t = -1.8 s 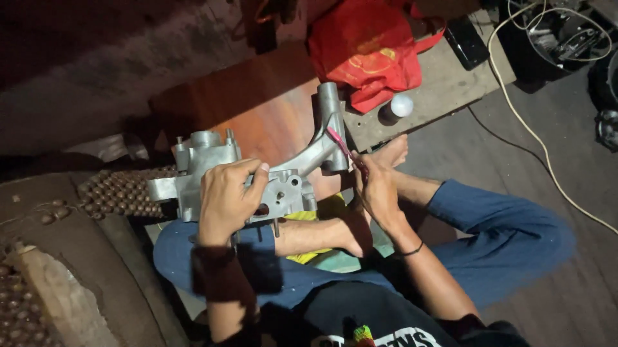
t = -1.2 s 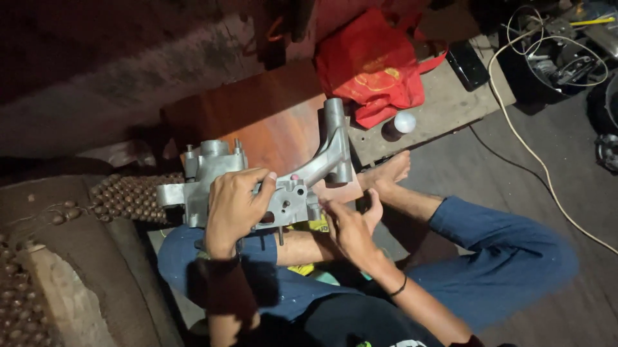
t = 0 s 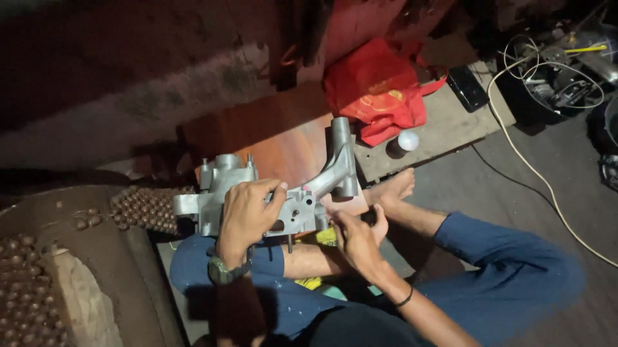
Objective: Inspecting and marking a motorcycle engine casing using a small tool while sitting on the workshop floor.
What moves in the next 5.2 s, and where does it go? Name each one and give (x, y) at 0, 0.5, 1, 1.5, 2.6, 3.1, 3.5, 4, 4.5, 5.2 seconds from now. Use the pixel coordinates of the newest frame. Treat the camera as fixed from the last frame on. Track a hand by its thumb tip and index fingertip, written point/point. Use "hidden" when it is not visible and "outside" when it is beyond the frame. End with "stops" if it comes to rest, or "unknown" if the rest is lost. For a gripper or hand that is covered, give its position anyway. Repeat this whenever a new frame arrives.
pink toothbrush: (328, 214) (337, 193) (353, 181) (334, 193) (345, 186) (325, 206) (328, 207) (352, 182) (352, 178) (355, 186)
right hand: (351, 211)/(349, 208) (344, 212)/(345, 208) (356, 198)/(353, 188) (346, 220)/(336, 204) (360, 208)/(348, 207) (345, 221)/(334, 216) (372, 207)/(337, 208) (357, 202)/(350, 195) (361, 198)/(351, 186) (360, 205)/(352, 196)

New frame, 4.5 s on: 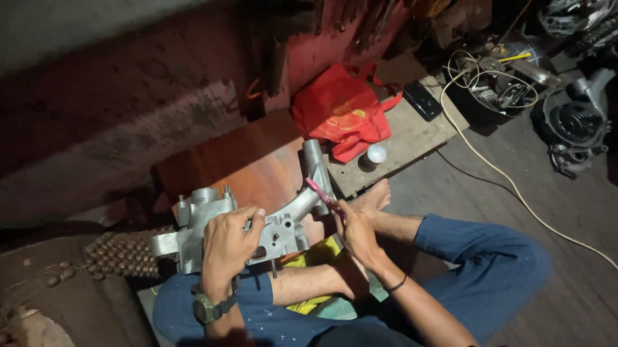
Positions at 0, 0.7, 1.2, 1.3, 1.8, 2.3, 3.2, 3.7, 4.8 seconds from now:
pink toothbrush: (324, 197) (328, 204) (326, 203) (307, 222) (314, 217) (331, 197) (307, 227) (311, 224) (317, 213)
right hand: (335, 214)/(325, 204) (335, 221)/(328, 213) (337, 220)/(328, 212) (323, 232)/(314, 224) (330, 227)/(325, 235) (336, 214)/(329, 206) (331, 238)/(318, 241) (330, 237)/(322, 237) (332, 229)/(325, 224)

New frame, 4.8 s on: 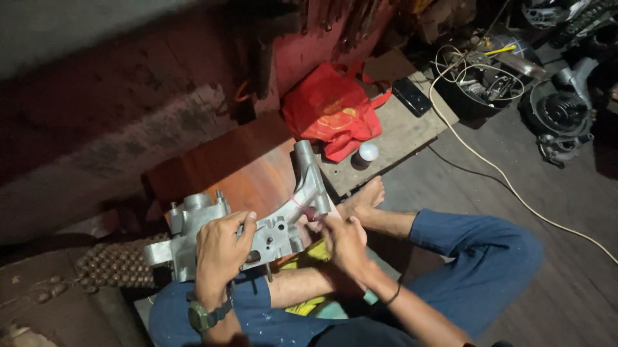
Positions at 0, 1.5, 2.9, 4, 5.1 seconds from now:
pink toothbrush: (310, 212) (311, 212) (323, 204) (312, 213) (325, 200)
right hand: (326, 227)/(319, 222) (326, 226)/(318, 221) (325, 219)/(323, 213) (323, 226)/(319, 223) (333, 216)/(329, 209)

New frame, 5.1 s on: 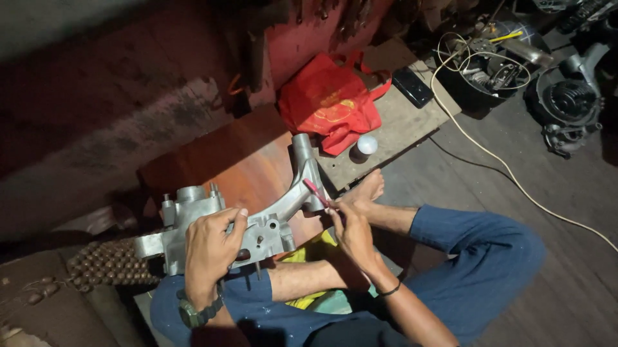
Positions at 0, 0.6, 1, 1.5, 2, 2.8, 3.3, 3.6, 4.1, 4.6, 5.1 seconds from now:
pink toothbrush: (321, 198) (293, 226) (294, 228) (311, 207) (316, 201) (300, 219) (300, 221) (299, 221) (296, 220) (316, 197) (320, 196)
right hand: (329, 214)/(325, 207) (310, 236)/(305, 229) (312, 235)/(306, 232) (321, 221)/(313, 216) (317, 218)/(316, 213) (308, 231)/(309, 229) (310, 230)/(309, 225) (309, 230)/(310, 228) (307, 230)/(309, 228) (317, 215)/(317, 209) (324, 212)/(319, 205)

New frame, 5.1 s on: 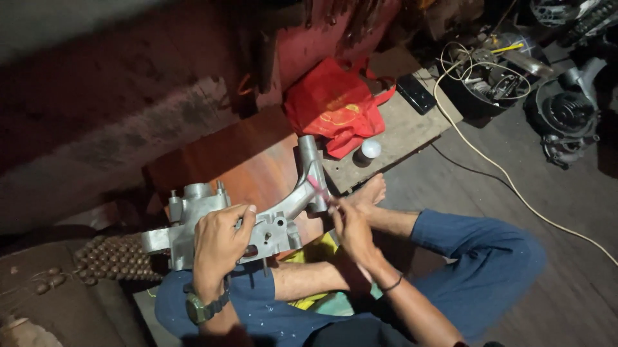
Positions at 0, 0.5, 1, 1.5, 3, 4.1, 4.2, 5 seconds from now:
pink toothbrush: (325, 196) (297, 228) (309, 209) (326, 193) (317, 202) (323, 199) (323, 201) (311, 213)
right hand: (329, 212)/(324, 205) (313, 235)/(307, 231) (319, 223)/(310, 220) (333, 209)/(330, 204) (325, 218)/(321, 213) (328, 214)/(324, 208) (327, 215)/(323, 208) (321, 224)/(316, 217)

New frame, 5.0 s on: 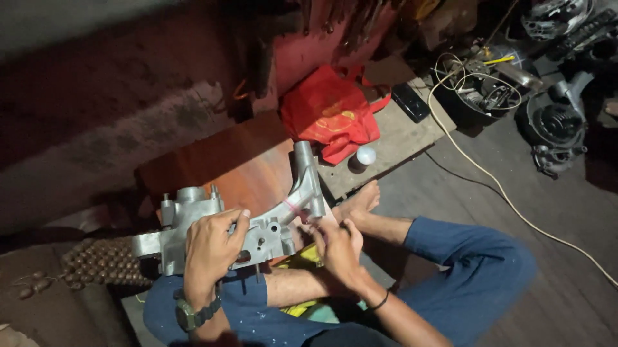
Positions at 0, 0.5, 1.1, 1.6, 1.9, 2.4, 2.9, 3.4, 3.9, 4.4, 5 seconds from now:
pink toothbrush: (305, 218) (296, 228) (318, 202) (292, 229) (313, 206) (300, 221) (298, 222) (310, 194) (312, 210) (294, 235) (313, 204)
left hand: (244, 213)/(228, 237) (243, 213)/(228, 236) (243, 211)/(238, 240) (243, 211)/(237, 240) (243, 212)/(238, 240) (244, 212)/(235, 242) (243, 212)/(237, 240) (243, 202)/(237, 227) (245, 213)/(231, 237) (244, 212)/(232, 237) (244, 213)/(236, 241)
right hand: (316, 229)/(311, 221) (309, 237)/(305, 233) (318, 218)/(317, 213) (307, 239)/(308, 239) (318, 220)/(314, 212) (310, 234)/(306, 229) (309, 235)/(311, 236) (313, 215)/(316, 217) (319, 222)/(316, 223) (309, 240)/(304, 240) (315, 221)/(313, 215)

